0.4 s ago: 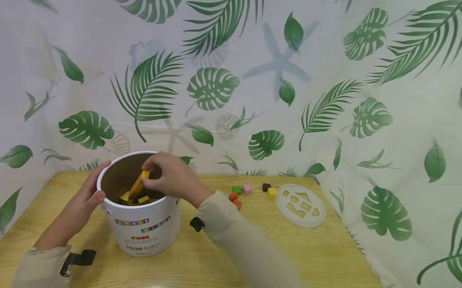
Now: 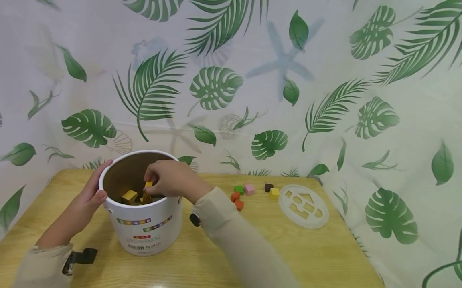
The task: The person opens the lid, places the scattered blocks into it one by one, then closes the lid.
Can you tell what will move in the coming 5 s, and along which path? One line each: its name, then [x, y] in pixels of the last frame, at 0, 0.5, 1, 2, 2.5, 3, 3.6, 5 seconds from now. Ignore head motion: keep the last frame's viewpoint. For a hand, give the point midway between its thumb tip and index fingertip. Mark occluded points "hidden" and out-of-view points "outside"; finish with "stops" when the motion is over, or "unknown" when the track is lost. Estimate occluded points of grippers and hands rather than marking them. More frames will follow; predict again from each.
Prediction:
yellow cube: [274, 194] [274, 194] [274, 194] [274, 194] [274, 194] [275, 194] [274, 195] [244, 184]
right hand: [161, 183] [159, 180] [160, 173] [230, 168] [276, 186] [279, 190] [280, 191] [251, 181]

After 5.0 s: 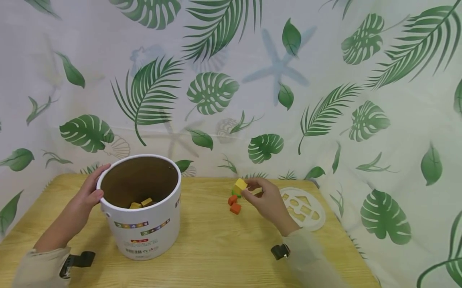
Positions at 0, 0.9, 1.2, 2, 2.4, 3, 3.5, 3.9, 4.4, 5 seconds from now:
yellow cube: [240, 186] [150, 170] [136, 176] [135, 190] [152, 201] stops
right hand: [248, 183] [169, 169] [154, 174] [154, 182] [154, 181] [152, 179] [161, 180] [215, 170] [273, 186] [270, 193]

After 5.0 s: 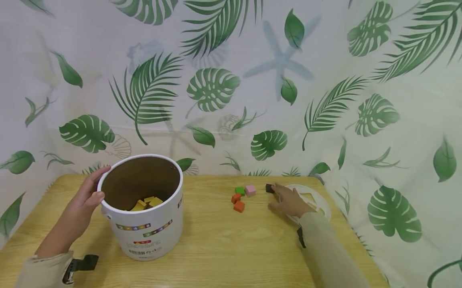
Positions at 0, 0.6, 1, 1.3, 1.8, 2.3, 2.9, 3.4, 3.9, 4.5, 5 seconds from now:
dark brown cube: [270, 188] [272, 199] [271, 203] [269, 198] [256, 191] [218, 172] [153, 163] [129, 175] [129, 184] hidden hidden
right hand: [274, 191] [277, 194] [276, 197] [274, 194] [263, 187] [231, 171] [174, 163] [152, 174] [152, 179] [151, 176] [163, 164]

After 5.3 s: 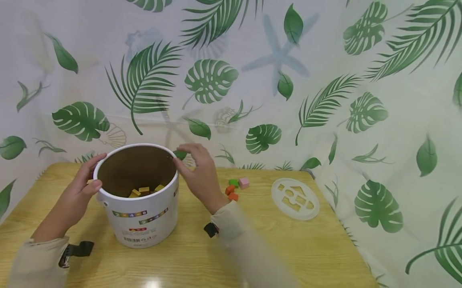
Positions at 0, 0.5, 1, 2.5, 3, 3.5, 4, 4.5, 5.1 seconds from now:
pink cube: [244, 183] [244, 183] [243, 182] [248, 185] [241, 169] [193, 158] [154, 163] [129, 175] [130, 178]
right hand: [188, 154] [249, 168] [250, 176] [254, 180] [245, 168] [205, 158] [173, 160] [150, 172] [150, 176]

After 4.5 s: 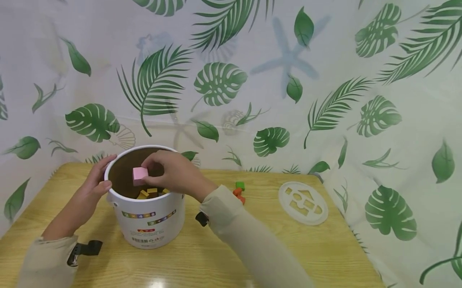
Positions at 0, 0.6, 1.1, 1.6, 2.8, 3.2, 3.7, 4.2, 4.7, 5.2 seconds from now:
orange block: [241, 200] [241, 200] [241, 200] [241, 200] [241, 200] [241, 200] [240, 201] [239, 200] [242, 199] [239, 183]
right hand: [159, 173] [159, 177] [159, 175] [159, 174] [215, 161] [246, 185] [250, 198] [249, 198] [251, 195] [248, 181]

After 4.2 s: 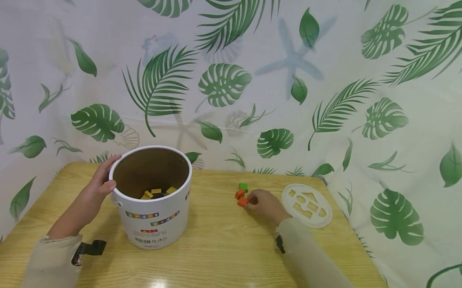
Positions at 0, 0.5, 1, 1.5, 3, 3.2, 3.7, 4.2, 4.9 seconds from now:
orange block: [243, 202] [245, 200] [243, 185] [227, 165] [141, 178] [147, 177] hidden hidden hidden
right hand: [252, 200] [254, 197] [252, 183] [239, 166] [159, 176] [161, 176] [160, 174] [158, 171] [180, 167]

